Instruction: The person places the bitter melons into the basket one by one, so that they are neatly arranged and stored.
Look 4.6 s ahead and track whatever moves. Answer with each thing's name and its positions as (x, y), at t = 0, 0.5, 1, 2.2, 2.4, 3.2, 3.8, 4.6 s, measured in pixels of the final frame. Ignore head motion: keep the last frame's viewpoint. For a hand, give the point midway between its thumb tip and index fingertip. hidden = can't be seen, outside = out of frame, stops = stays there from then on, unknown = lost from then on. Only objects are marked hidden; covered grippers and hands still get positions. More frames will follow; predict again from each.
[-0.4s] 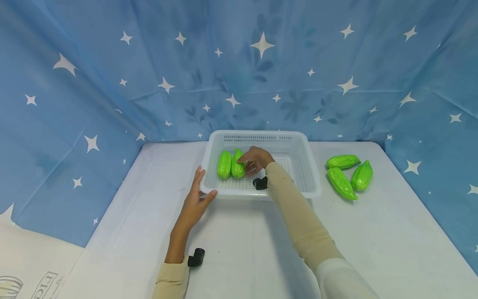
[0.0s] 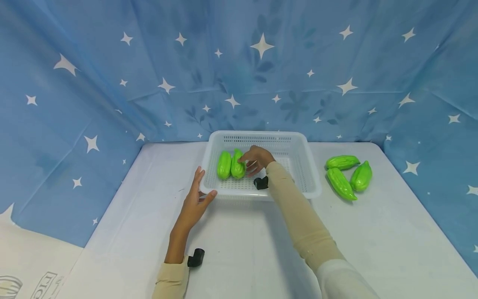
right hand: (248, 155) (254, 156) (259, 155) (329, 143) (345, 146) (383, 171) (376, 174) (366, 174)

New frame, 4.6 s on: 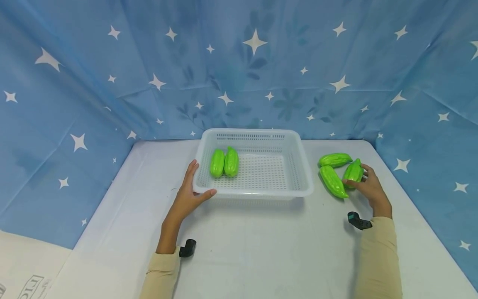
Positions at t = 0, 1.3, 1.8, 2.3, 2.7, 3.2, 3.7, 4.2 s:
green bitter melon: (353, 174) (359, 172) (367, 172) (369, 172) (368, 171) (361, 166) (353, 161) (342, 155)
right hand: (358, 172) (365, 168) (371, 169) (380, 166) (380, 166) unknown

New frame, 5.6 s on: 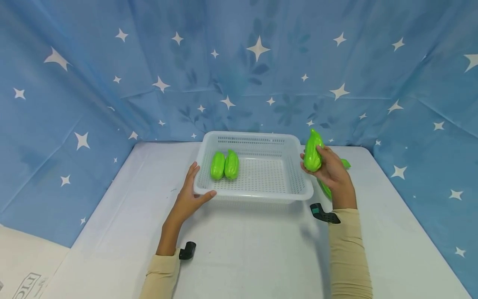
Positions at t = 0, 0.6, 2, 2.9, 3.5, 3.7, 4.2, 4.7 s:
green bitter melon: (313, 151) (293, 146) (269, 148) (258, 153) (249, 159) (249, 162) (249, 165) (245, 167)
right hand: (320, 143) (300, 140) (275, 142) (261, 148) (251, 157) (252, 158) (250, 164) (250, 165)

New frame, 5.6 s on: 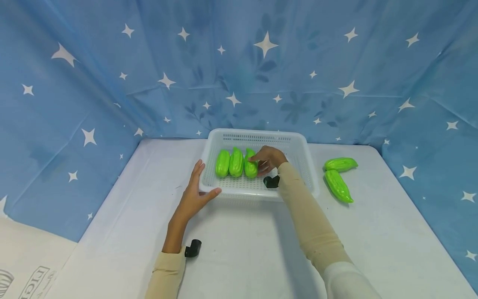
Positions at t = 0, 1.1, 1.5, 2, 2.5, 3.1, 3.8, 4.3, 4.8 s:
right hand: (254, 160) (258, 157) (260, 156) (263, 153) (276, 144) (341, 151) (362, 182) (351, 188) (346, 189)

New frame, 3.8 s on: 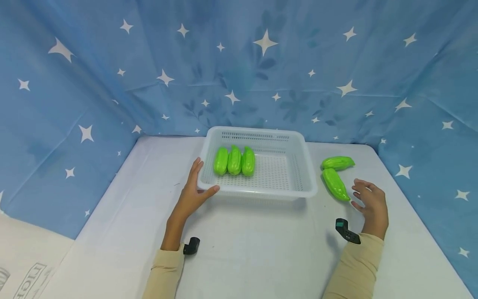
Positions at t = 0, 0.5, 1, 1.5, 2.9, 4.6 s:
green bitter melon: (335, 184) (335, 184) (334, 183) (335, 183) (346, 183) hidden
right hand: (359, 180) (348, 186) (344, 187) (341, 189) (354, 184) unknown

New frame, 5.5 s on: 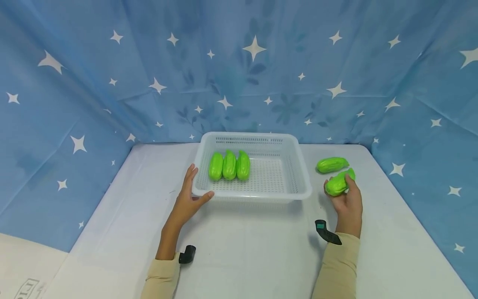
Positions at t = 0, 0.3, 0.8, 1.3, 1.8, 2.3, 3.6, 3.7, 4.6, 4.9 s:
green bitter melon: (340, 183) (336, 173) (326, 159) (303, 146) (294, 145) (291, 145) (266, 148) (264, 150) (258, 160) (259, 163)
right hand: (354, 174) (350, 166) (334, 151) (312, 139) (301, 138) (299, 139) (269, 144) (266, 146) (265, 152) (266, 154)

